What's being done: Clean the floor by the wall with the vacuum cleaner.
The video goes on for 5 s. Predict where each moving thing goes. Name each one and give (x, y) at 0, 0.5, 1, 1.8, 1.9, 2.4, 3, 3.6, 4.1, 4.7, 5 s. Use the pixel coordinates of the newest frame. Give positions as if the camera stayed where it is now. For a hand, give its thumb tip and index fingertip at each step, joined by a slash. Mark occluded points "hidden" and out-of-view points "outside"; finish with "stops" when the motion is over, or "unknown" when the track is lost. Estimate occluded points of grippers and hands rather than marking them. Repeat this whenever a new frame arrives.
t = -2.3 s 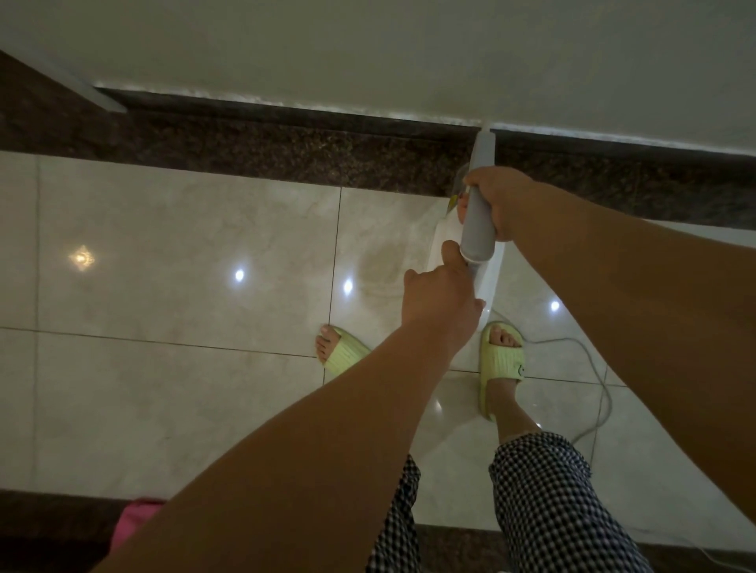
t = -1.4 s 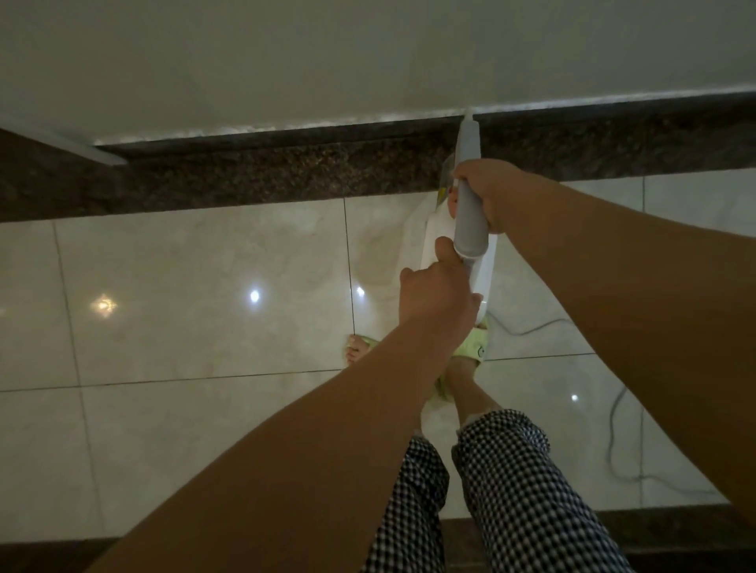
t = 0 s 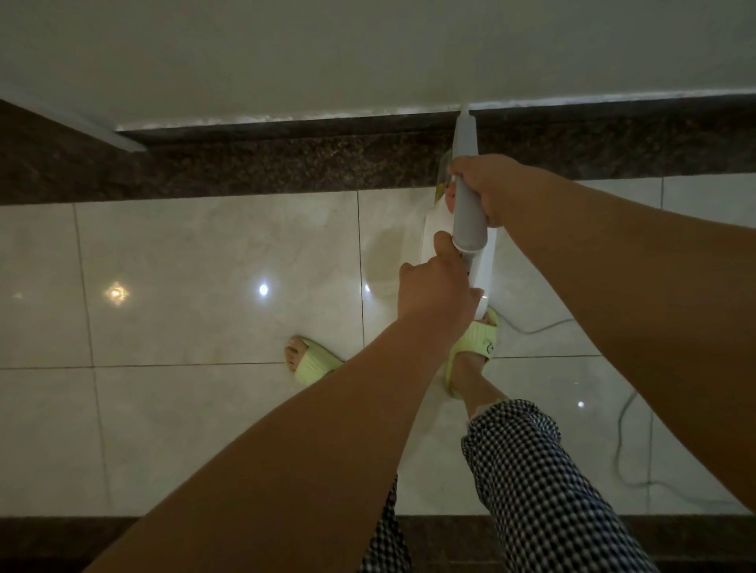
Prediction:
white and grey handheld vacuum cleaner: (464, 220) (439, 221) (426, 220) (404, 223) (401, 224) (386, 225) (373, 224) (352, 223) (334, 221) stops
left hand: (479, 280)/(451, 244) (451, 279)/(424, 245) (438, 279)/(410, 248) (414, 282)/(386, 249) (412, 282)/(382, 249) (396, 283)/(368, 253) (382, 283)/(352, 252) (359, 281)/(331, 249) (339, 280)/(311, 248) stops
right hand: (444, 163)/(456, 173) (421, 166)/(435, 175) (409, 166)/(424, 175) (383, 170)/(402, 178) (380, 169)/(400, 179) (367, 173)/(388, 180) (353, 174)/(376, 180) (335, 173)/(354, 182) (324, 169)/(344, 178) stops

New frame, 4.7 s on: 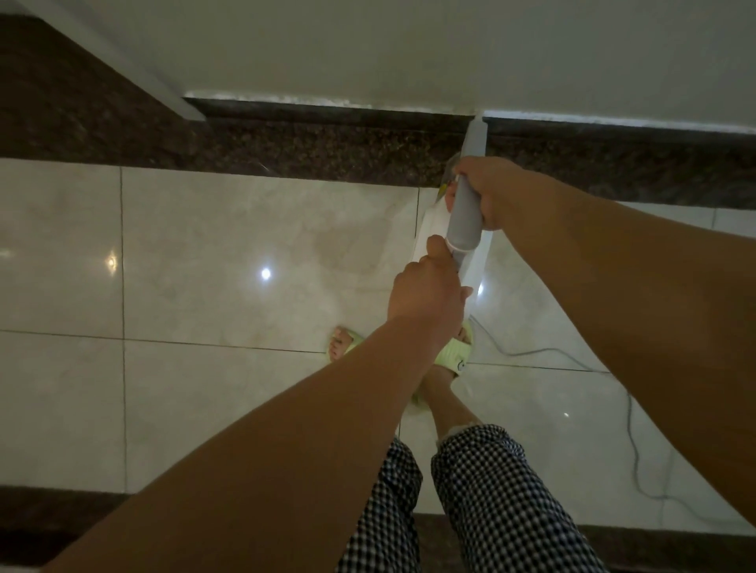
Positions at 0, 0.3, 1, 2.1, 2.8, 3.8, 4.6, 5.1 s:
white and grey handheld vacuum cleaner: (459, 221) (459, 222) (431, 222) (405, 222) (392, 220) (361, 219) (339, 219) (324, 215)
left hand: (466, 280)/(443, 250) (466, 280)/(442, 250) (438, 280)/(409, 242) (409, 285)/(378, 222) (391, 282)/(367, 247) (365, 282)/(337, 242) (342, 283)/(315, 243) (313, 270)/(297, 231)
right hand: (447, 170)/(458, 179) (446, 169)/(459, 178) (421, 171)/(431, 178) (396, 170)/(407, 176) (382, 170)/(393, 176) (353, 168)/(367, 174) (326, 168)/(346, 174) (317, 161)/(333, 171)

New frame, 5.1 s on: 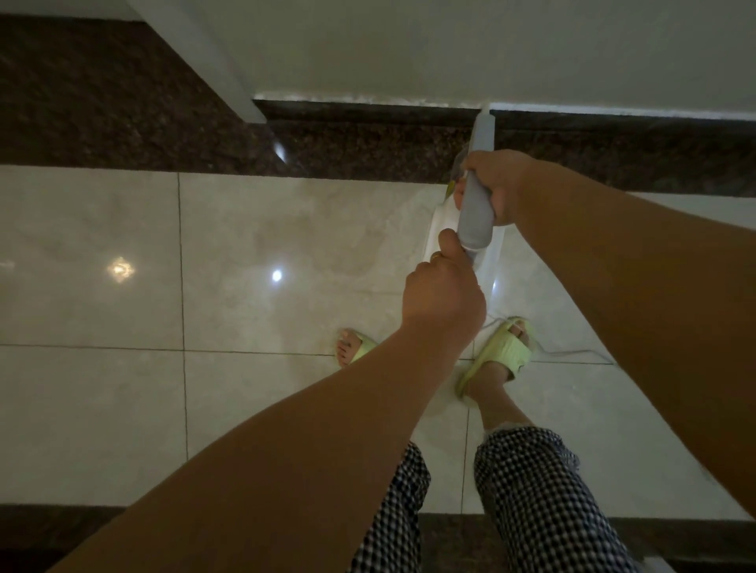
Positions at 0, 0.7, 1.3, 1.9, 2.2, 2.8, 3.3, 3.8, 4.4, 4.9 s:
white and grey handheld vacuum cleaner: (469, 217) (488, 218) (472, 223) (463, 224) (452, 225) (428, 229) (415, 229) (416, 223) (362, 222) (321, 210)
left hand: (467, 276)/(451, 236) (494, 281)/(477, 244) (477, 286)/(457, 247) (465, 285)/(447, 249) (455, 285)/(436, 250) (441, 288)/(413, 252) (427, 285)/(398, 249) (422, 285)/(403, 248) (368, 279)/(342, 244) (323, 272)/(300, 228)
right hand: (456, 161)/(463, 171) (467, 163)/(477, 172) (447, 167)/(459, 176) (441, 169)/(452, 178) (430, 171)/(441, 178) (410, 175)/(420, 183) (396, 176)/(405, 183) (396, 170)/(404, 178) (344, 165)/(357, 177) (317, 156)/(322, 170)

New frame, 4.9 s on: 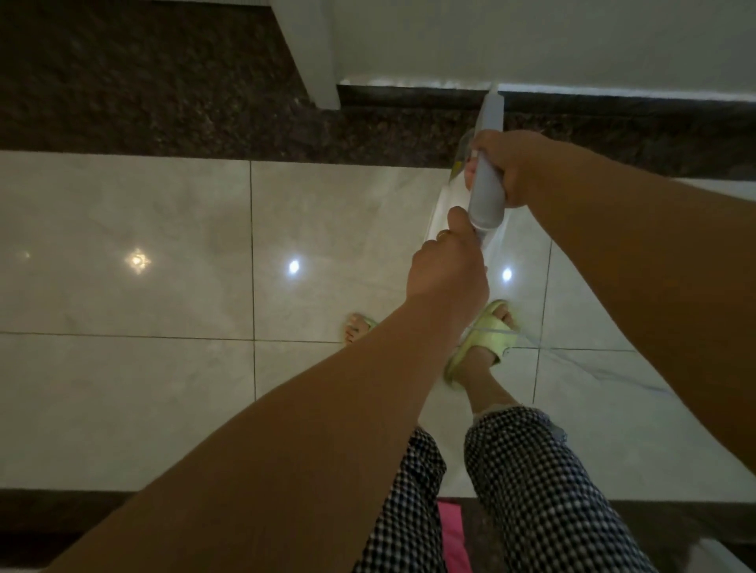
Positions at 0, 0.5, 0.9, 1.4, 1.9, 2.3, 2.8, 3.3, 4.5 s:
white and grey handheld vacuum cleaner: (474, 198) (473, 198) (457, 200) (442, 201) (429, 199) (424, 200) (417, 201) (412, 201) (390, 204)
left hand: (480, 260)/(460, 217) (483, 263)/(458, 220) (468, 266)/(442, 224) (450, 265)/(425, 225) (439, 265)/(414, 225) (433, 264)/(407, 223) (427, 264)/(401, 225) (421, 263)/(393, 222) (402, 267)/(371, 227)
right hand: (466, 143)/(467, 158) (460, 142)/(459, 158) (442, 144)/(443, 160) (428, 145)/(431, 160) (414, 146)/(420, 161) (409, 148)/(415, 161) (401, 148)/(405, 162) (394, 144)/(403, 161) (370, 149)/(381, 165)

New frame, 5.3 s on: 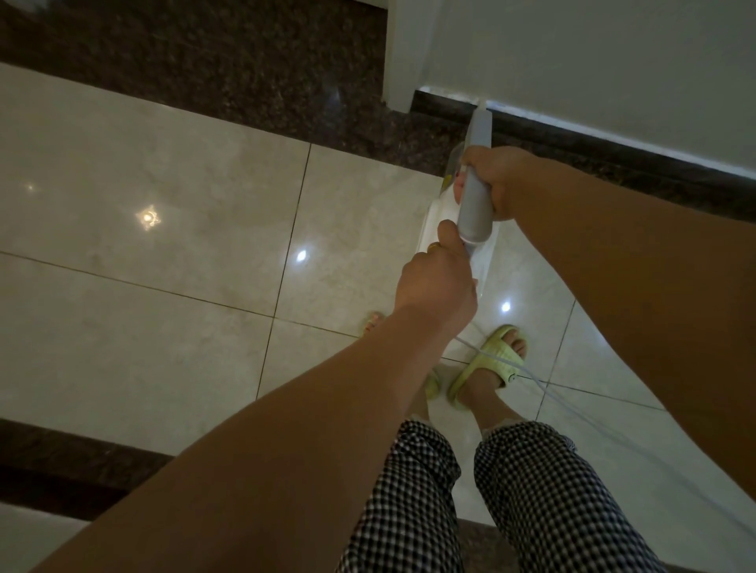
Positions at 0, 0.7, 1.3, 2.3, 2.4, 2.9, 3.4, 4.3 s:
white and grey handheld vacuum cleaner: (465, 211) (456, 210) (446, 210) (427, 210) (426, 211) (418, 212) (426, 238) (460, 220)
left hand: (471, 273)/(448, 230) (463, 272)/(440, 233) (455, 272)/(431, 235) (439, 270)/(411, 231) (440, 268)/(411, 232) (431, 272)/(405, 239) (438, 296)/(418, 269) (480, 273)/(469, 245)
right hand: (454, 156)/(457, 171) (442, 155)/(446, 168) (430, 154)/(440, 165) (410, 156)/(421, 161) (410, 157)/(421, 162) (401, 160)/(409, 168) (415, 197)/(417, 201) (453, 183)/(454, 194)

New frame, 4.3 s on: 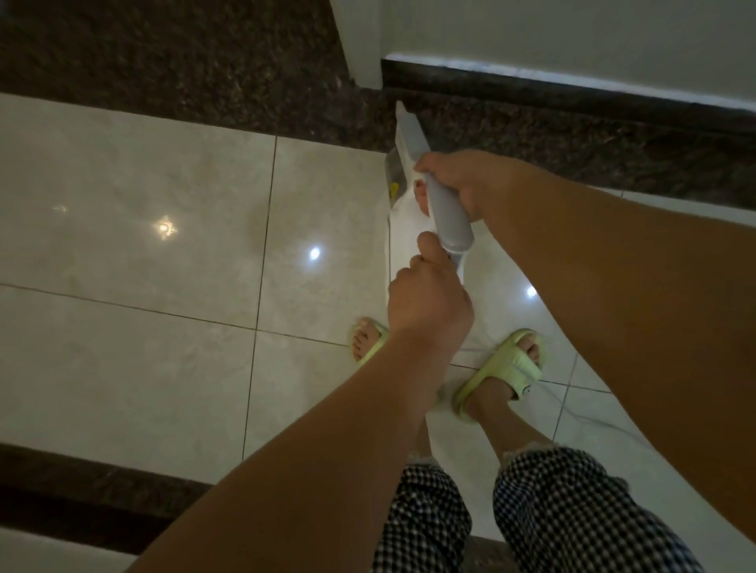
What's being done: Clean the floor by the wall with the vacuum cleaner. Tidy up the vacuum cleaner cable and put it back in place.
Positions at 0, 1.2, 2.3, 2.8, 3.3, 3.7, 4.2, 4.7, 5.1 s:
white and grey handheld vacuum cleaner: (423, 213) (553, 297) (656, 270) (745, 302) outside outside outside outside outside
grey vacuum power cable: (591, 419) (591, 419) (591, 419) (591, 419) (591, 419) (591, 419) (591, 419) outside outside
left hand: (451, 278)/(434, 243) (576, 373)/(567, 341) (648, 345)/(662, 314) (716, 354)/(751, 309) outside outside outside outside outside
right hand: (410, 167)/(417, 180) (556, 256)/(552, 263) (672, 238)/(653, 248) outside outside outside outside outside outside

